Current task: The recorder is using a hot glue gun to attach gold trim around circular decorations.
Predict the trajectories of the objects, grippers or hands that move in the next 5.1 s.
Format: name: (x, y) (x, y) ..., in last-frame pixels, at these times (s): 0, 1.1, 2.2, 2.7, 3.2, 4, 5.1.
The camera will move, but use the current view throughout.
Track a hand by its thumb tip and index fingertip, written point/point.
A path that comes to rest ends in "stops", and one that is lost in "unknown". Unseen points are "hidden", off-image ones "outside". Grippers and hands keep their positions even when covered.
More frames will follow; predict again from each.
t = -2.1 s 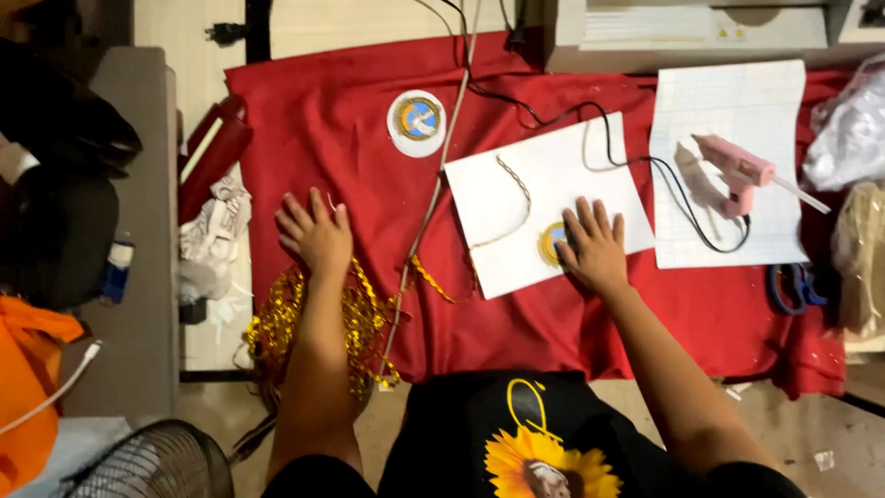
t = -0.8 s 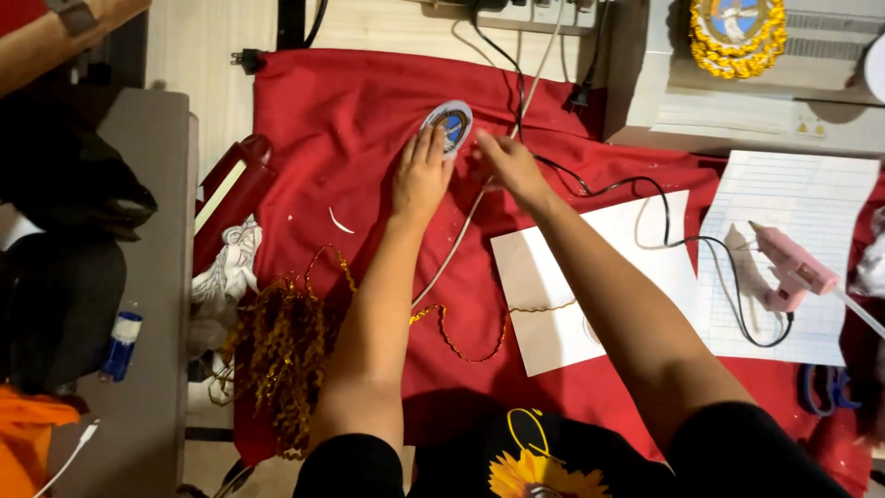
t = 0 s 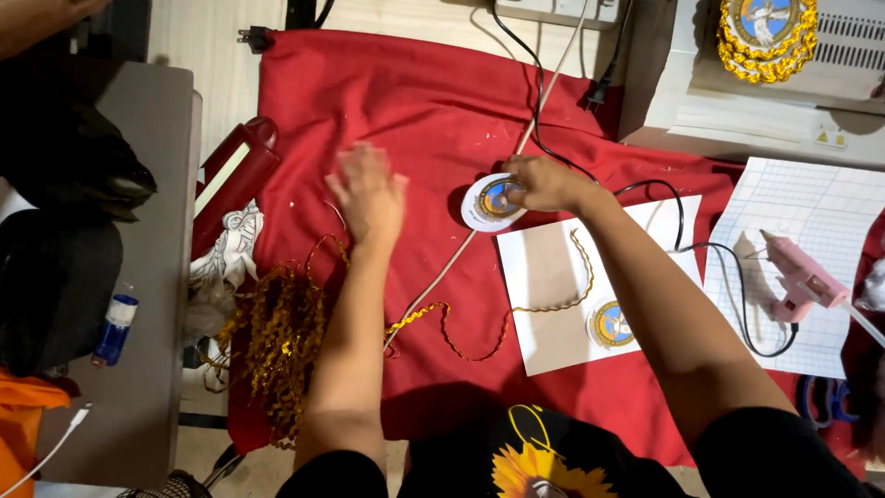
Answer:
pair of round paper emblems: (494, 202) (530, 216) (529, 217) (533, 218) (542, 221) (459, 132) (458, 140)
tangled gold trim: (279, 339) (279, 339) (279, 339) (279, 339) (279, 339) (279, 339) (332, 253)
left hand: (410, 179)/(390, 148) (392, 125)/(370, 104) (332, 205)/(297, 190) (360, 143)/(327, 120) (434, 119)/(408, 86) (496, 256)/(493, 223) (312, 226)/(308, 194)
right hand: (511, 198)/(504, 182) (547, 218)/(538, 202) (543, 216)/(534, 200) (548, 216)/(537, 200) (556, 219)/(552, 206) (493, 136)/(501, 131) (442, 281)/(441, 268)

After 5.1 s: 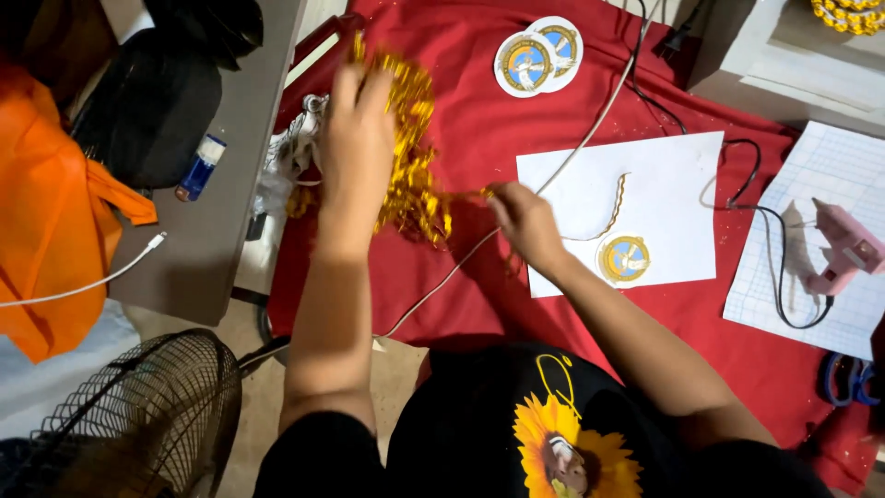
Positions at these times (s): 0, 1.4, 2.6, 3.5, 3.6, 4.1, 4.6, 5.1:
tangled gold trim: (394, 145) (371, 179) (352, 183) (338, 192) stops
pink hot glue gun: (846, 245) (846, 245) (846, 245) (854, 232) (839, 234) (838, 247) (817, 264) (880, 269)
left hand: (382, 110)/(387, 74) (366, 177)/(370, 169) (574, 258)/(576, 238) (560, 277)/(563, 266) (568, 289)/(566, 283) (564, 269)/(563, 262) (561, 272)/(560, 264) (568, 270)/(571, 261)
right hand: (487, 204)/(489, 191) (615, 207)/(610, 205) (579, 251)/(573, 250) (801, 248)/(814, 242) (790, 251)/(808, 246) (789, 262)/(819, 267) (768, 278)/(792, 276) (808, 280)/(806, 264)

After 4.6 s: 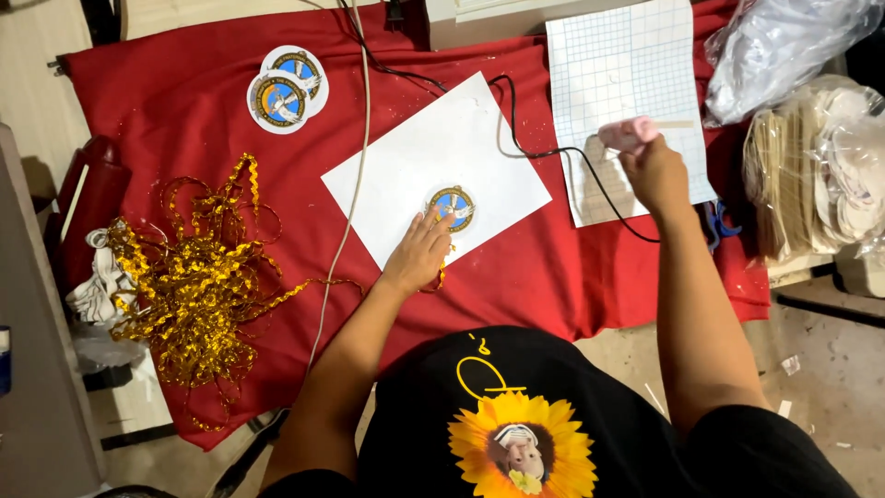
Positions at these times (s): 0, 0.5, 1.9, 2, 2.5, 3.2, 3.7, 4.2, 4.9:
pink hot glue gun: (629, 134) (640, 129) (454, 165) (455, 165) (457, 165) (468, 164) (477, 163) (485, 163) (495, 178)
right hand: (622, 155)/(641, 143) (631, 151)/(626, 136) (468, 173)/(474, 176) (468, 174)/(475, 176) (468, 175)/(478, 174) (476, 174)/(484, 171) (484, 172)/(492, 169) (492, 173)/(502, 175) (504, 193)/(518, 174)

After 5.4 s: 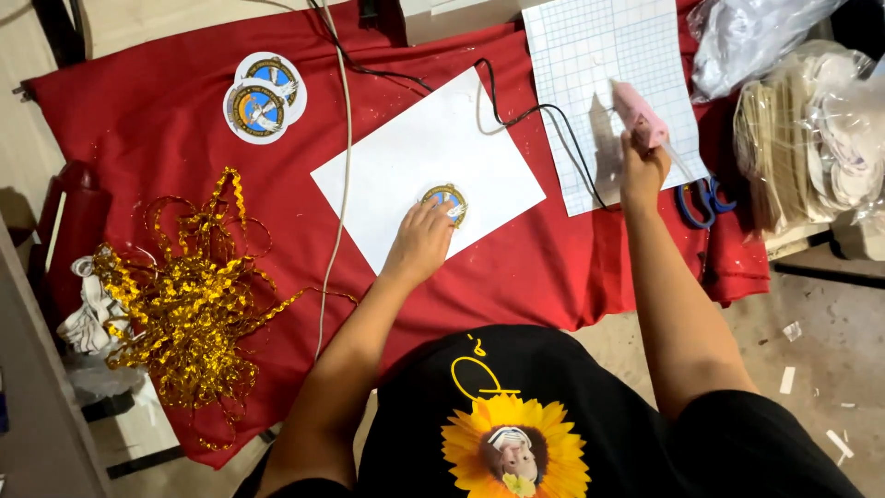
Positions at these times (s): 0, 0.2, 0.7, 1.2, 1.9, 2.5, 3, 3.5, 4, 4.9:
left hand: (451, 229)/(448, 217) (447, 216)/(447, 213) (446, 206)/(441, 204) (445, 201)/(447, 196) (454, 181)/(454, 182) (453, 179)/(452, 182) (452, 180)/(450, 180) (453, 178)/(448, 177) (450, 178)/(447, 179) (441, 183)/(437, 182)
right hand: (629, 132)/(638, 124) (625, 143)/(644, 127) (483, 217)/(486, 200) (473, 198)/(465, 196) (484, 199)/(484, 196) (478, 201)/(482, 195) (482, 210)/(471, 194) (480, 209)/(471, 193) (478, 216)/(468, 187) (475, 214)/(463, 186)

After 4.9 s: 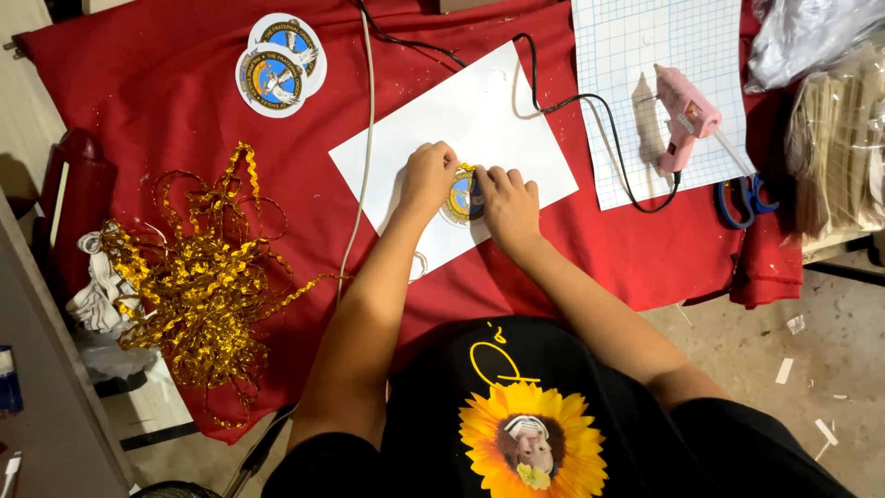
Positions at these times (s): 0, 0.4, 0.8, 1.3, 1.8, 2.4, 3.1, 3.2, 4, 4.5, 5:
left hand: (455, 161)/(451, 160) (452, 159)/(447, 160) (446, 160)/(443, 161) (443, 161)/(438, 162) (442, 161)/(438, 162) (443, 171)/(438, 169) (443, 181)/(435, 173) (446, 183)/(437, 174) (456, 180)/(449, 168) (453, 174)/(446, 158) (453, 174)/(446, 151)
right hand: (490, 196)/(480, 166) (488, 197)/(469, 165) (488, 194)/(467, 164) (488, 193)/(466, 160) (483, 196)/(457, 165) (478, 196)/(449, 171) (490, 157)/(493, 161) (486, 153)/(488, 164) (466, 177)/(467, 173) (478, 160)/(471, 161) (514, 140)/(509, 154)

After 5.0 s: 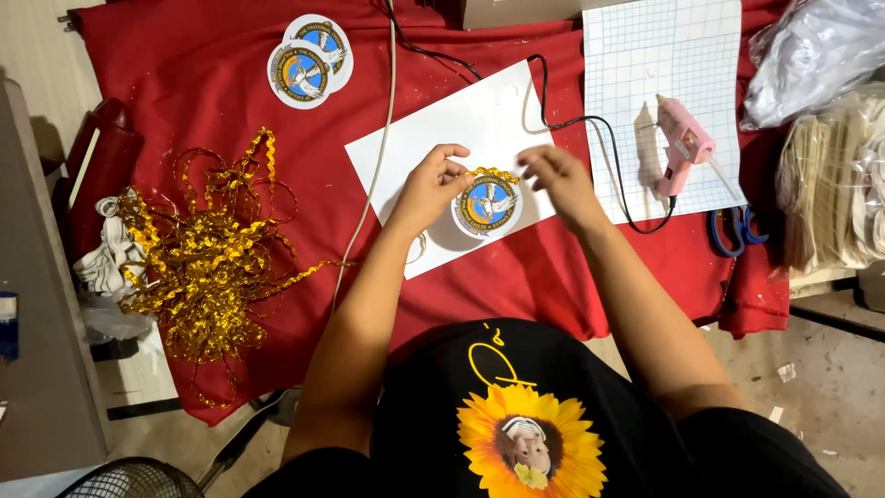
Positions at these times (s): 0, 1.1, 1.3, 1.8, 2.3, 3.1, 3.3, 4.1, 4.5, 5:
single round paper emblem: (487, 203) (491, 200) (492, 201) (491, 198) (498, 197) (485, 198) (489, 193) (447, 164) (463, 174) (474, 182)
left hand: (472, 178)/(467, 156) (475, 178)/(474, 150) (478, 178)/(476, 150) (476, 175)/(474, 148) (463, 162)/(462, 154) (470, 171)/(466, 171) (466, 172)/(464, 165) (440, 131)/(440, 117) (469, 149)/(475, 152) (487, 164)/(490, 163)
right hand: (534, 152)/(528, 165) (506, 175)/(504, 176) (509, 170)/(504, 172) (516, 162)/(504, 167) (513, 162)/(510, 166) (506, 164)/(498, 169) (519, 157)/(508, 162) (523, 181)/(517, 188) (463, 210)/(467, 222) (686, 194)/(695, 204)

